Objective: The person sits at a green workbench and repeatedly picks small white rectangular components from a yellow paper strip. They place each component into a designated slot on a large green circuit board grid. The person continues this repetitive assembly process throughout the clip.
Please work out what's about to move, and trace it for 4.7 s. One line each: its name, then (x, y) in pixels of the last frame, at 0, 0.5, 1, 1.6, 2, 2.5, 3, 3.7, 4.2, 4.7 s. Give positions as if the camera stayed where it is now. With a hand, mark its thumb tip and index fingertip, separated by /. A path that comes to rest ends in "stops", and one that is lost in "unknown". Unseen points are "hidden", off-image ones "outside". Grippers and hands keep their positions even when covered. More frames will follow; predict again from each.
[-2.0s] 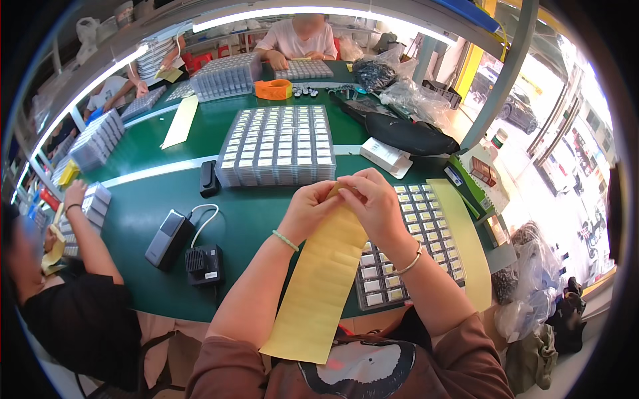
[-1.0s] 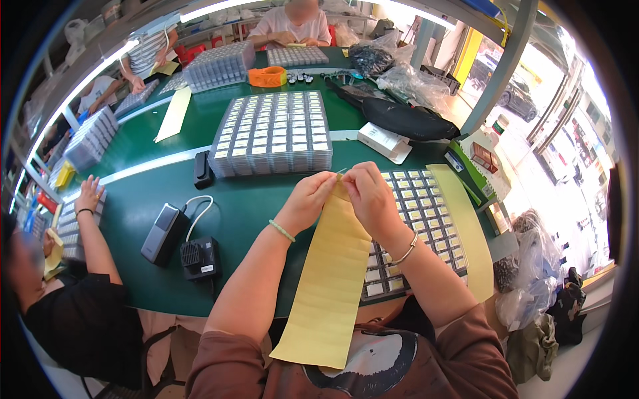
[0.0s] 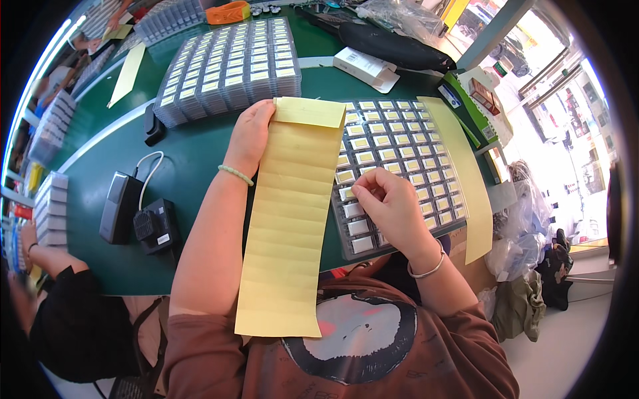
yellow sticker backing strip: (291, 217) (291, 216) (296, 228) (294, 210) (294, 217) (295, 217) (296, 217) (295, 232) (298, 219) (298, 219)
left hand: (271, 102)/(287, 104) (272, 100)/(289, 103) (300, 110)/(308, 111) (266, 94)/(275, 102) (272, 98)/(286, 102) (276, 98)/(287, 103) (277, 97)/(292, 103) (300, 111)/(309, 118) (281, 100)/(290, 110) (279, 97)/(291, 103)
right hand: (357, 190)/(358, 188) (357, 189)/(363, 171) (328, 117)/(326, 100) (357, 164)/(363, 159) (363, 205)/(365, 204) (359, 210)/(363, 210) (366, 205)/(369, 194) (341, 127)/(340, 109) (358, 150)/(361, 144) (368, 226)/(369, 225)

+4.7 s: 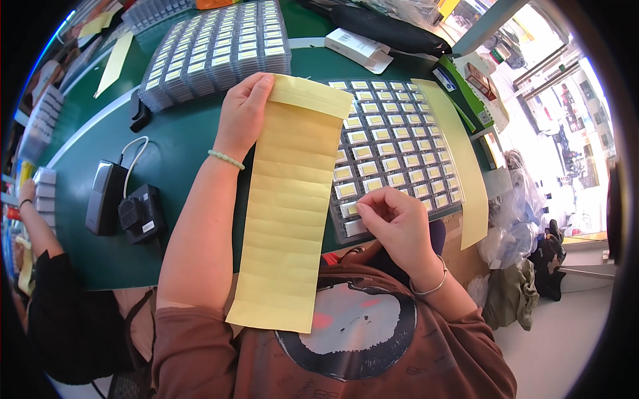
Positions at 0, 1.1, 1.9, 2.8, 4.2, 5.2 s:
yellow sticker backing strip: (289, 202) (292, 212) (292, 205) (293, 209) (235, 198) (235, 198)
clear tray of white components: (391, 155) (391, 155) (391, 155) (391, 155) (392, 150) (380, 114)
left hand: (268, 76)/(281, 82) (290, 88)/(298, 95) (271, 76)/(283, 83) (277, 79)/(288, 85) (354, 143)/(326, 130) (257, 104)/(253, 88)
right hand: (362, 209)/(362, 208) (369, 135)/(371, 109) (371, 216)/(374, 210) (367, 230)/(372, 219) (447, 158)/(443, 152) (460, 126)/(449, 106)

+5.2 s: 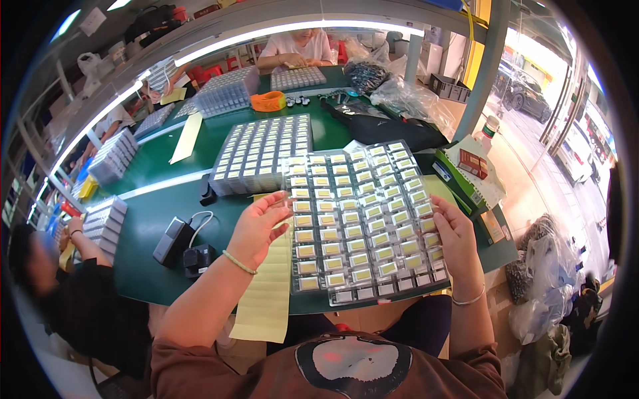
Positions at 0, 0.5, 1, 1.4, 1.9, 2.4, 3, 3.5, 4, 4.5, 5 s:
yellow sticker backing strip: (268, 281) (268, 281) (268, 281) (268, 281) (268, 281) (267, 273) (248, 288) (275, 302) (309, 310) (305, 307) (297, 273)
clear tray of white components: (361, 214) (273, 155) (270, 146) (265, 147) stops
left hand: (282, 207)/(282, 195) (225, 150)/(222, 144) (227, 149)/(227, 142) (222, 153)/(224, 145) (241, 165)/(245, 164) (274, 215)/(259, 192) (267, 222)/(269, 210) (295, 254)/(307, 244) (319, 266)/(325, 272) (313, 254)/(317, 263) (303, 195)/(311, 203)
right hand: (434, 212)/(427, 197) (326, 149)/(321, 144) (320, 146)/(320, 140) (316, 146)/(316, 139) (304, 174)/(308, 166) (288, 205)/(286, 196) (286, 234)/(279, 226) (327, 265)/(332, 250) (341, 275)/(340, 267) (340, 276)/(339, 269) (418, 179)/(419, 181)

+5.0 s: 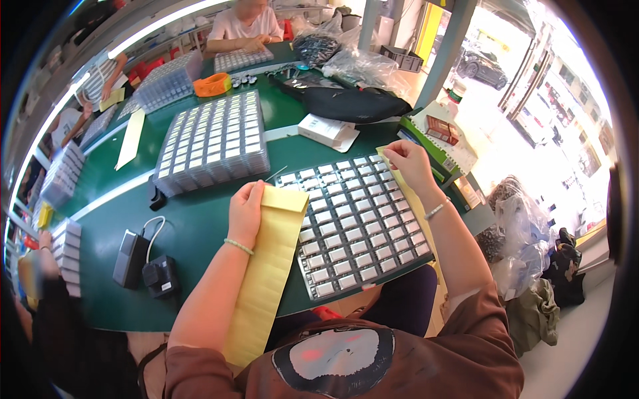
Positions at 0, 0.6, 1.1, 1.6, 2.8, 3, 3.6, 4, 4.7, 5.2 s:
left hand: (259, 182)/(269, 189) (254, 187)/(265, 195) (254, 188)/(265, 195) (259, 191)/(268, 194) (259, 191)/(266, 196) (259, 191)/(266, 197) (259, 191)/(266, 196) (259, 190)/(267, 196) (261, 191)/(267, 193) (246, 191)/(253, 193)
right hand: (384, 150)/(385, 152) (375, 154)/(375, 157) (377, 155)/(381, 153) (300, 203)/(297, 197) (381, 163)/(382, 165) (381, 164)/(382, 166) (379, 168)/(381, 168) (380, 163)/(384, 159) (299, 203)/(297, 197) (279, 202)/(284, 203)

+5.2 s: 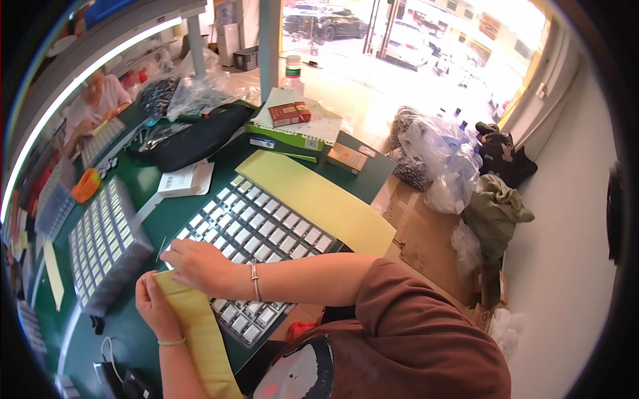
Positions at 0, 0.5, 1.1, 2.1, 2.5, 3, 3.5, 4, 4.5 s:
right hand: (176, 273)/(180, 271) (179, 276)/(177, 273) (259, 179)/(261, 179) (262, 188)/(264, 183) (260, 179)/(260, 175) (194, 274)/(189, 266) (192, 262)/(189, 255) (275, 192)/(277, 192) (271, 193)/(273, 192)

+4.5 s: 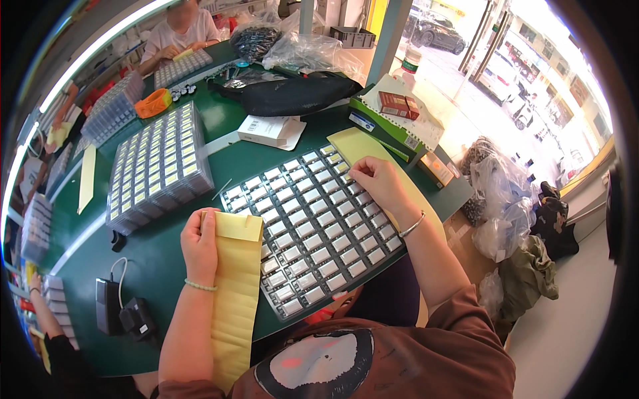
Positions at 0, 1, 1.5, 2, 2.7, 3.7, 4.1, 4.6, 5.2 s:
right hand: (352, 173)/(354, 173) (256, 228)/(254, 217) (356, 168)/(357, 168) (358, 183)/(357, 184) (362, 181)/(365, 168) (261, 230)/(260, 224) (368, 188)/(369, 188) (367, 194)/(367, 194) (374, 185)/(378, 172)

